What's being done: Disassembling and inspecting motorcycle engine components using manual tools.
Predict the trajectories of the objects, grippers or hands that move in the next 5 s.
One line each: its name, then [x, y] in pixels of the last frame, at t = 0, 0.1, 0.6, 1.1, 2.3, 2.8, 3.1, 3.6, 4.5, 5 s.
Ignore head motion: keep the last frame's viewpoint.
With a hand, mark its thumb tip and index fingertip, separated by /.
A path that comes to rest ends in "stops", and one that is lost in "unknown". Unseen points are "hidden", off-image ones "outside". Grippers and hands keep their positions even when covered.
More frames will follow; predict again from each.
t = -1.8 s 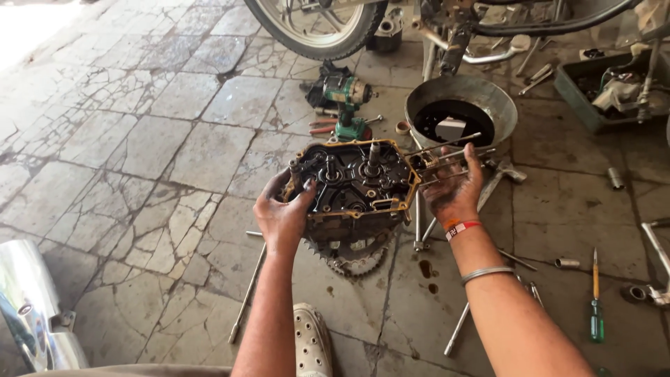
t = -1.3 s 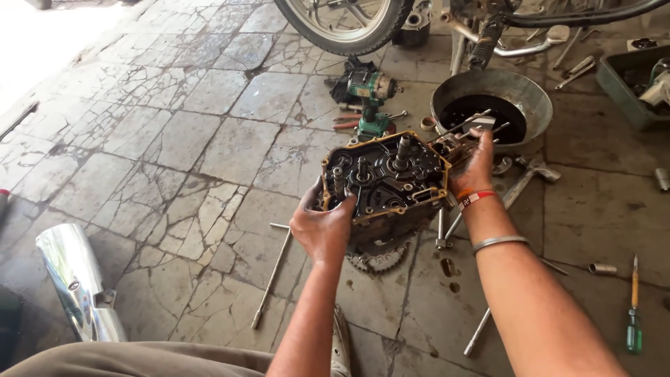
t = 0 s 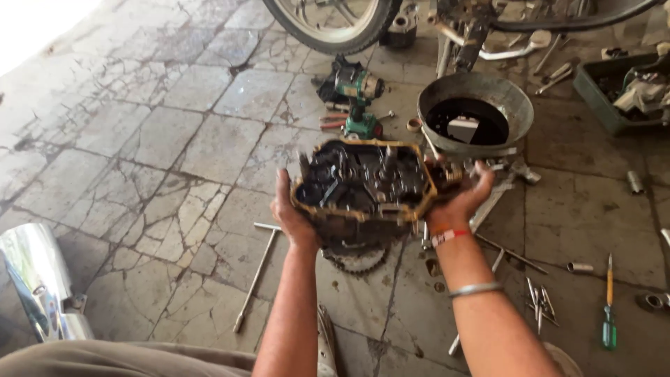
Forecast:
engine crankcase with yellow gasket: [364, 191] [357, 184] [328, 135] [326, 146] [351, 189] [362, 197] [361, 192] [358, 195] [354, 189] [348, 192]
left hand: [277, 172]/[303, 172] [267, 163]/[295, 159] [222, 129]/[266, 124] [229, 153]/[268, 150] [268, 197]/[287, 190] [282, 216]/[302, 210] [287, 221]/[293, 210] [288, 207]/[292, 193] [320, 138]/[314, 128] [325, 162]/[327, 148]
right hand: [483, 156]/[459, 142] [484, 139]/[464, 131] [419, 16]/[436, 20] [393, 38]/[453, 56] [438, 127]/[440, 119] [458, 146]/[439, 133] [449, 142]/[422, 126] [442, 147]/[425, 143] [471, 211]/[480, 217] [481, 212]/[486, 220]

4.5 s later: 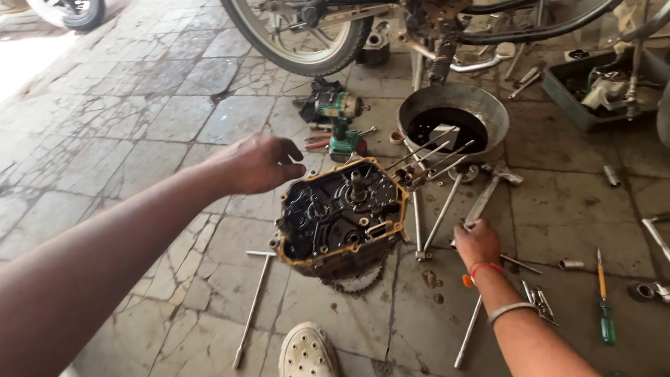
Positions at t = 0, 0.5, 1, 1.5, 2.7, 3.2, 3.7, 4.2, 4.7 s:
engine crankcase with yellow gasket: [341, 217] [336, 222] [331, 216] [330, 223] [328, 225] stops
ball-peen hammer: [483, 201] [484, 209] [533, 226] [519, 282] [404, 341] [423, 324] [405, 347] [412, 331] [420, 320]
left hand: [303, 169]/[295, 158] [311, 196]/[311, 179] [294, 211]/[300, 238] [300, 217]/[276, 238] [295, 215]/[272, 240] [294, 216]/[268, 239] [295, 214]/[280, 227] [312, 226]/[288, 250] [320, 227]/[303, 247]
right hand: [455, 221]/[464, 226] [464, 220]/[470, 227] [499, 230]/[504, 253] [538, 233]/[510, 267] [383, 301]/[388, 304] [399, 283]/[408, 284] [386, 301]/[391, 308] [389, 293]/[396, 297] [393, 278]/[403, 279]

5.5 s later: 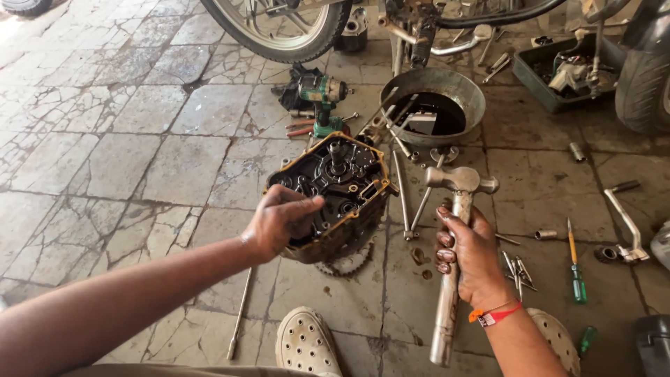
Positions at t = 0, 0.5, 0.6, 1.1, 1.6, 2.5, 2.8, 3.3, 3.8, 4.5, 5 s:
ball-peen hammer: [454, 253] [453, 252] [453, 252] [453, 258] [450, 263] [405, 295] [402, 291] [406, 281] [402, 287] [463, 228] [382, 164]
left hand: [318, 198]/[303, 209] [307, 197]/[286, 215] [307, 197]/[288, 215] [308, 196]/[284, 217] [309, 196]/[284, 218] [305, 193]/[280, 218] [302, 192]/[276, 217] [300, 185]/[281, 209] [302, 184]/[287, 206] [312, 186]/[302, 206] [309, 204]/[302, 196]
right hand: [441, 211]/[445, 214] [437, 211]/[446, 219] [437, 211]/[444, 218] [436, 214]/[443, 221] [432, 219]/[438, 225] [404, 252]/[398, 266] [396, 251]/[393, 264] [398, 247]/[394, 255] [395, 252]/[391, 258] [438, 195]/[453, 191] [315, 159]/[332, 145]

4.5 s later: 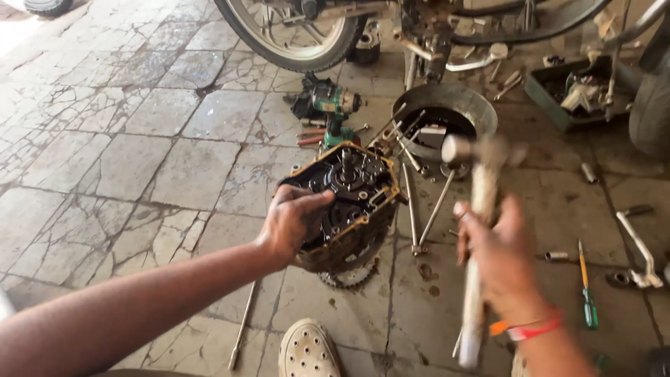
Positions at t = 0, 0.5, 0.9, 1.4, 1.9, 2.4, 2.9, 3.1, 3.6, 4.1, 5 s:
ball-peen hammer: [478, 239] [404, 173] [395, 194] [392, 180] [394, 183] [406, 201] [405, 198] [420, 163] [446, 176] [435, 171] [441, 180]
left hand: [329, 192]/[317, 211] [323, 209]/[316, 200] [331, 212]/[320, 205] [324, 202]/[318, 196] [319, 203]/[318, 202] [324, 207]/[318, 202] [318, 200]/[312, 199] [317, 204]/[315, 214] [315, 206]/[318, 214] [311, 203]/[314, 212] [305, 199]/[306, 201]
right hand: [455, 205]/[469, 202] [340, 166]/[354, 153] [343, 185]/[325, 139] [343, 178]/[322, 143] [345, 183]/[321, 138] [349, 186]/[326, 149] [348, 182]/[331, 148] [367, 158]/[347, 119] [399, 157]/[376, 117] [390, 166]/[380, 123] [392, 159]/[378, 115]

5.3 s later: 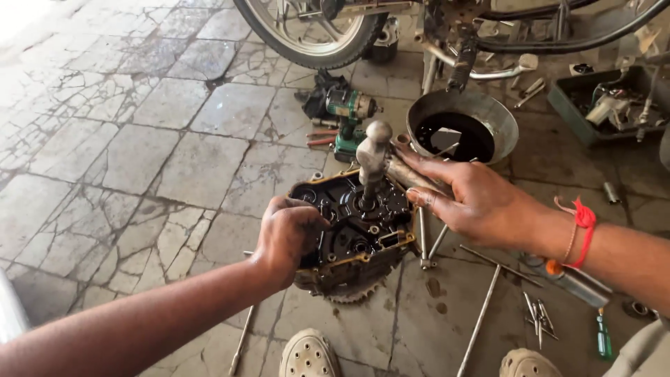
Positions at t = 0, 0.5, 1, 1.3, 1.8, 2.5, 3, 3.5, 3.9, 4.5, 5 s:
ball-peen hammer: [469, 213] [441, 204] [424, 218] [415, 220] [418, 226] [422, 226] [422, 227] [482, 195] [476, 213] [470, 196] [464, 199]
left hand: [317, 216]/[317, 221] [318, 209]/[314, 205] [322, 216]/[320, 216] [320, 223]/[325, 226] [324, 225]/[322, 233] [321, 232]/[317, 227] [315, 225]/[315, 222] [316, 229]/[311, 235] [313, 221]/[313, 230] [308, 223]/[308, 225] [311, 214]/[310, 221]
right hand: [417, 188]/[403, 137] [383, 194]/[372, 143] [361, 214]/[346, 158] [365, 213]/[348, 159] [365, 224]/[346, 171] [372, 214]/[348, 160] [366, 214]/[347, 163] [430, 187]/[411, 137] [414, 190]/[399, 136] [423, 188]/[406, 135] [419, 192]/[402, 138]

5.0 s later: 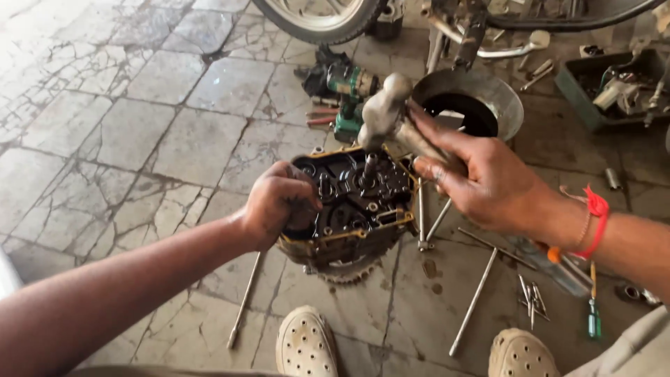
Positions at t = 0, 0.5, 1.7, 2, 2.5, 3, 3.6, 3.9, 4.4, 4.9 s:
engine crankcase with yellow gasket: [349, 207] [348, 213] [346, 212] [346, 212] [348, 218] [350, 217] [345, 218] stops
ball-peen hammer: [469, 186] [475, 194] [464, 189] [465, 189] [472, 202] [478, 200] [470, 201] [470, 198] [468, 206] [470, 207]
right hand: [423, 178]/[406, 123] [429, 180]/[410, 123] [409, 174]/[396, 124] [410, 172]/[394, 124] [409, 170]/[398, 128] [416, 167]/[401, 121] [405, 173]/[392, 123] [411, 173]/[396, 123] [412, 182]/[392, 134] [410, 179]/[397, 129]

